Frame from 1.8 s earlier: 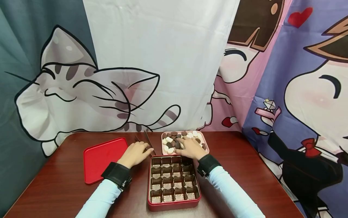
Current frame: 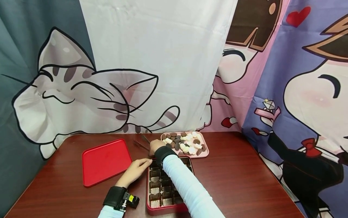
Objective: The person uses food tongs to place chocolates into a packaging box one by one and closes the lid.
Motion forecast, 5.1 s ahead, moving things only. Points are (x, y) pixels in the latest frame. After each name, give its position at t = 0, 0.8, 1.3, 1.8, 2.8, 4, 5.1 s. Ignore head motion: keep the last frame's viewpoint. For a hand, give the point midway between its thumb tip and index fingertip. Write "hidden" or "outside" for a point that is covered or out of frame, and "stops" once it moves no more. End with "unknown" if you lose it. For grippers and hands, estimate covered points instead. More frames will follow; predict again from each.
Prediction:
metal food tongs: (145, 144) (147, 132) (173, 125) (192, 139) (195, 149) (194, 149) (174, 159)
white oblong chocolate: hidden hidden hidden hidden (183, 146) (182, 146) (164, 157)
right hand: (148, 152) (153, 141) (175, 129) (192, 144) (198, 152) (197, 152) (175, 160)

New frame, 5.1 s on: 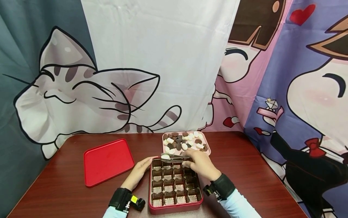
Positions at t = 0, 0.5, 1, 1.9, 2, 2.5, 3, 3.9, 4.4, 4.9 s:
metal food tongs: (176, 159) (168, 162) (169, 158) (203, 149) (203, 150) (203, 152) (203, 152) (191, 153) (181, 161) (181, 162)
white oblong chocolate: (165, 157) (158, 161) (157, 167) stops
white round chocolate: hidden hidden hidden hidden hidden (194, 148) (194, 148) (180, 148) (170, 158) (167, 165)
right hand: (177, 160) (169, 161) (171, 158) (204, 152) (204, 154) (203, 156) (203, 156) (192, 156) (183, 163) (183, 164)

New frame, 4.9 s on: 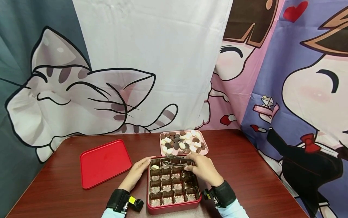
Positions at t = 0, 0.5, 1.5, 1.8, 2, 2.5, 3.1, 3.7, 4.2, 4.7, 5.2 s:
metal food tongs: (178, 161) (192, 151) (207, 151) (206, 151) (206, 151) (205, 151) (204, 146) (194, 149) (186, 159) (186, 159) (202, 146)
dark round chocolate: hidden hidden (198, 149) (198, 149) (198, 149) (198, 148) (195, 141) (183, 146) (176, 159) (176, 165) (176, 165)
right hand: (180, 163) (192, 155) (208, 155) (207, 155) (207, 155) (207, 155) (204, 151) (195, 153) (188, 162) (189, 162) (203, 150)

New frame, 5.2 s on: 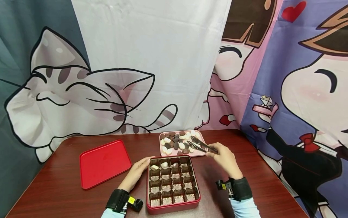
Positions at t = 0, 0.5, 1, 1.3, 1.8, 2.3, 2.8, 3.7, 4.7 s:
metal food tongs: (202, 146) (206, 146) (200, 151) (200, 151) (201, 150) (200, 147) (198, 148) (197, 158) (211, 143)
white oval chocolate: hidden hidden (192, 146) (193, 146) (193, 145) (191, 141) (186, 144) (184, 164) (184, 164)
right hand: (202, 150) (206, 150) (201, 156) (200, 156) (201, 154) (201, 151) (200, 153) (199, 162) (210, 146)

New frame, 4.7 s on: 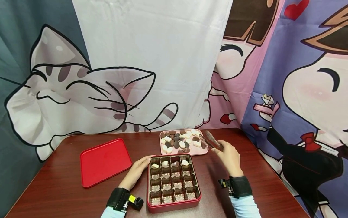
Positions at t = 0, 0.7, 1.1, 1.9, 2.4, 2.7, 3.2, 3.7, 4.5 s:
metal food tongs: (212, 142) (210, 147) (209, 148) (210, 146) (201, 144) (194, 145) (180, 155) (171, 165) (180, 158)
brown rectangular chocolate: (203, 145) (203, 145) (203, 145) (202, 142) (190, 140) (182, 140) (164, 150) (154, 164) (155, 175)
right hand: (211, 145) (209, 152) (209, 152) (210, 151) (202, 149) (195, 151) (182, 160) (174, 169) (182, 162)

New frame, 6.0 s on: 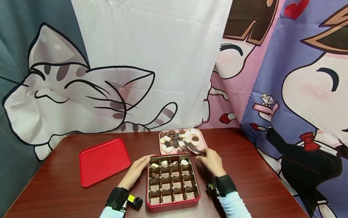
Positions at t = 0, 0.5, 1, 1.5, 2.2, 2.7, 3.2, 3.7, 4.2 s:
metal food tongs: (195, 150) (196, 149) (196, 150) (196, 147) (189, 146) (184, 153) (177, 166) (179, 163) (187, 151)
brown round chocolate: (186, 150) (189, 147) (190, 148) (188, 141) (176, 139) (172, 149) (166, 166) (165, 174) (165, 174)
right hand: (194, 156) (197, 155) (196, 155) (197, 152) (191, 152) (186, 159) (180, 169) (181, 167) (189, 157)

